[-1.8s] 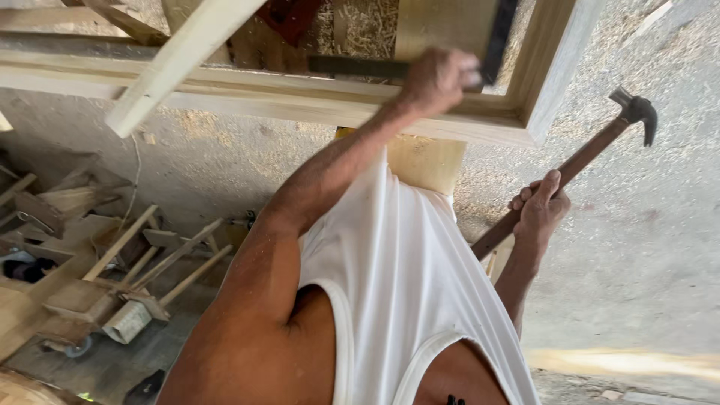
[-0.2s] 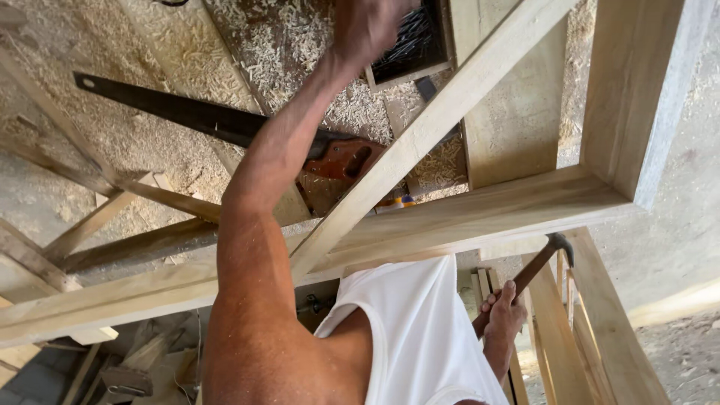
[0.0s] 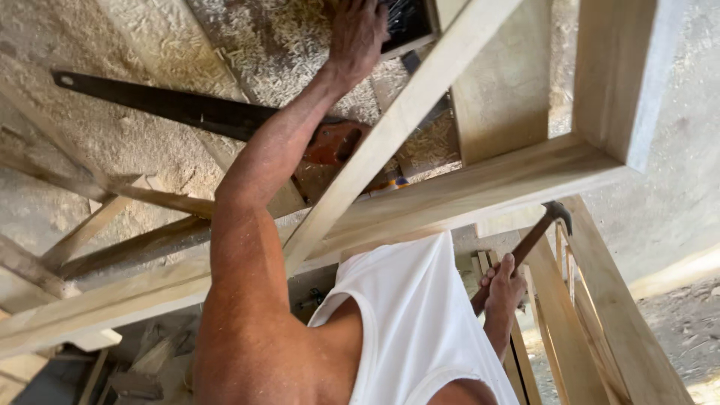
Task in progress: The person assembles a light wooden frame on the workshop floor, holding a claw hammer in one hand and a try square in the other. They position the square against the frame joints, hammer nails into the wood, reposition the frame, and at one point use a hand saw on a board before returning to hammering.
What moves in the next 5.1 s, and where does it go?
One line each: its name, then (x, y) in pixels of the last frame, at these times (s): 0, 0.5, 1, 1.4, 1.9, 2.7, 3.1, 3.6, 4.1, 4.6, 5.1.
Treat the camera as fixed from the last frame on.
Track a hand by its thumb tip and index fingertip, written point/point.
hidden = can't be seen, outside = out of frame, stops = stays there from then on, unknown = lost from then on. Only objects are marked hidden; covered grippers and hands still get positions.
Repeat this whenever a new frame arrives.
claw hammer with wooden handle: (524, 247) (491, 247) (470, 240) (467, 206) (474, 186) (504, 189) (502, 155) (480, 277) (464, 229) (501, 153) (533, 159)
left hand: (383, 12)/(382, 0) outside outside (597, 112)/(608, 104) (604, 129)/(616, 129) (590, 116)/(590, 121) (595, 115)/(592, 119) (547, 109)/(626, 97) (522, 93)/(618, 42) (520, 81)/(622, 30) (523, 83)/(625, 33)
right hand: (509, 253)/(495, 267) (479, 250)/(465, 261) (448, 248)/(445, 249) (440, 222)/(433, 219) (457, 211)/(431, 189) (488, 205)/(457, 189) (464, 177)/(446, 176) (487, 260)/(477, 238) (482, 211)/(454, 208) (487, 167)/(452, 171) (506, 177)/(468, 176)

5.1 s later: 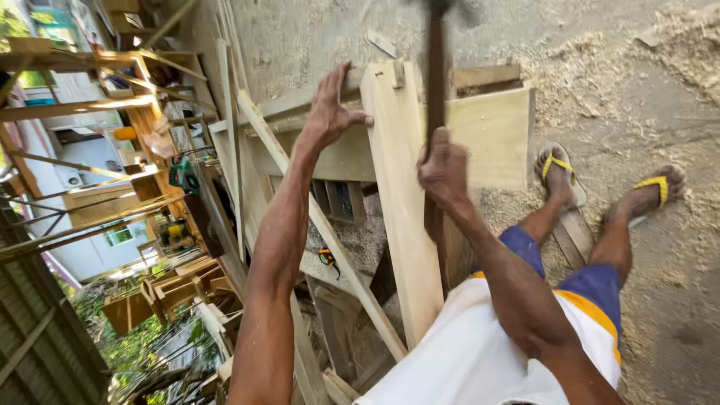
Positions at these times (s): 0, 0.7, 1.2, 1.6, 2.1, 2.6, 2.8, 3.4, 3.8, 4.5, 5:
claw hammer with wooden handle: (435, 107) (450, 168) (435, 140) (431, 152) (443, 136) outside outside outside outside (230, 44) (241, 78)
left hand: (374, 124)/(345, 61) (375, 130)/(349, 66) (378, 130)/(349, 62) (376, 129)/(349, 64) (398, 135)/(375, 75) (413, 113)/(363, 61) (426, 96)/(366, 87) (388, 111)/(398, 119) (342, 184)/(335, 195) (351, 202)/(354, 205) (327, 210)/(333, 214)
right hand: (436, 144)/(433, 179) (428, 176)/(430, 187) (446, 158)/(439, 200) (439, 170)/(428, 196) (448, 154)/(434, 196) (465, 21)/(465, 21) outside outside outside (251, 52)/(256, 52) (260, 77)/(263, 77)

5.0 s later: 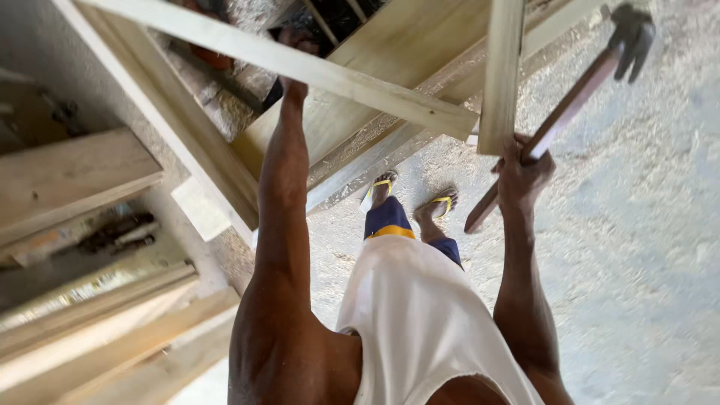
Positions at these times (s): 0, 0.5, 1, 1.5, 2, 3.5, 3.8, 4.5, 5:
claw hammer with wooden handle: (560, 118) (583, 97) (567, 119) (526, 95) (596, 66) outside outside outside outside
black try square: (242, 92) (244, 103) (245, 111) (154, 109) outside outside outside outside outside
left hand: (304, 16)/(303, 8) (266, 56)/(261, 53) (222, 83)/(227, 82) (164, 95)/(182, 102) (505, 30)/(519, 35) outside outside outside outside
right hand: (506, 138)/(506, 137) (526, 128)/(526, 131) (520, 149)/(524, 147) (511, 131)/(509, 135) (614, 108)/(622, 89) outside outside outside outside

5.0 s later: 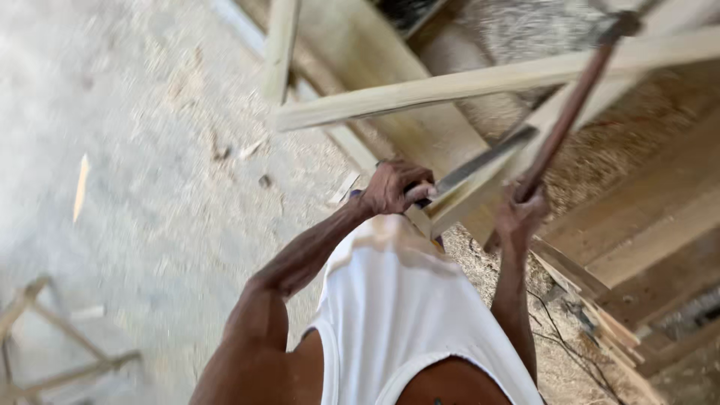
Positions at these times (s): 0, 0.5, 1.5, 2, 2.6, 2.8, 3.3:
claw hammer with wooden handle: (560, 129) (530, 160) (501, 154) (466, 223) (431, 292) (445, 289) (441, 263)
black try square: (464, 172) outside outside (355, 81) (422, 199) (430, 205) (444, 196)
left hand: (431, 192)/(425, 183) outside outside (335, 130)/(321, 121) (413, 206)/(416, 194) (415, 217)/(419, 205) (413, 224)/(413, 212)
right hand: (510, 182)/(517, 183) (477, 198)/(492, 204) (459, 212)/(494, 205) (457, 229)/(468, 236) (403, 288)/(393, 300) (415, 286)/(404, 299) (409, 258)/(401, 269)

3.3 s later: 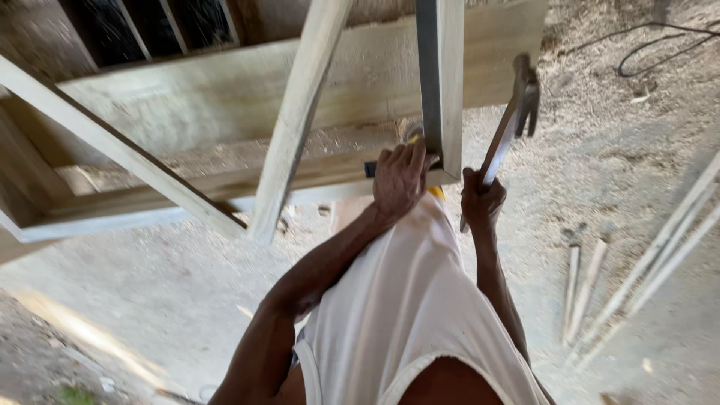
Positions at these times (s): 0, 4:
claw hammer with wooden handle: (501, 141) outside
black try square: (430, 101) (400, 134)
left hand: (433, 157)/(422, 146) (396, 169)/(384, 152)
right hand: (469, 169)/(472, 185) (710, 13)/(709, 0)

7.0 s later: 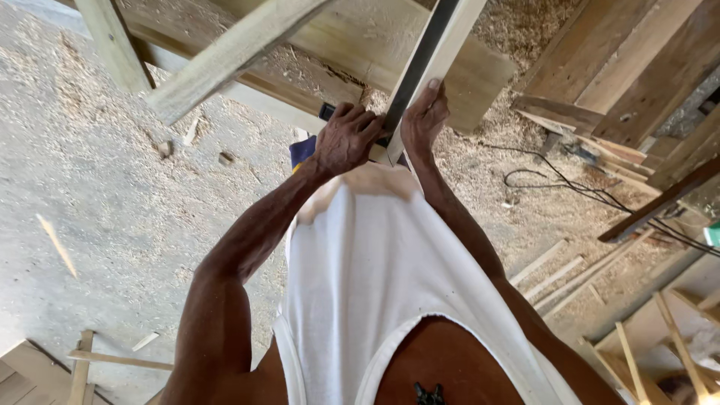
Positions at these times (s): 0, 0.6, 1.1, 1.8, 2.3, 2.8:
black try square: (411, 77) (401, 103) outside stops
left hand: (379, 133)/(383, 122) (382, 132)/(382, 121) outside outside outside (155, 4)/(174, 10)
right hand: (437, 71)/(423, 87) (439, 70)/(425, 68) (454, 79)/(445, 94) (448, 113)/(433, 129) (440, 98)/(428, 112) (397, 104)/(415, 86)

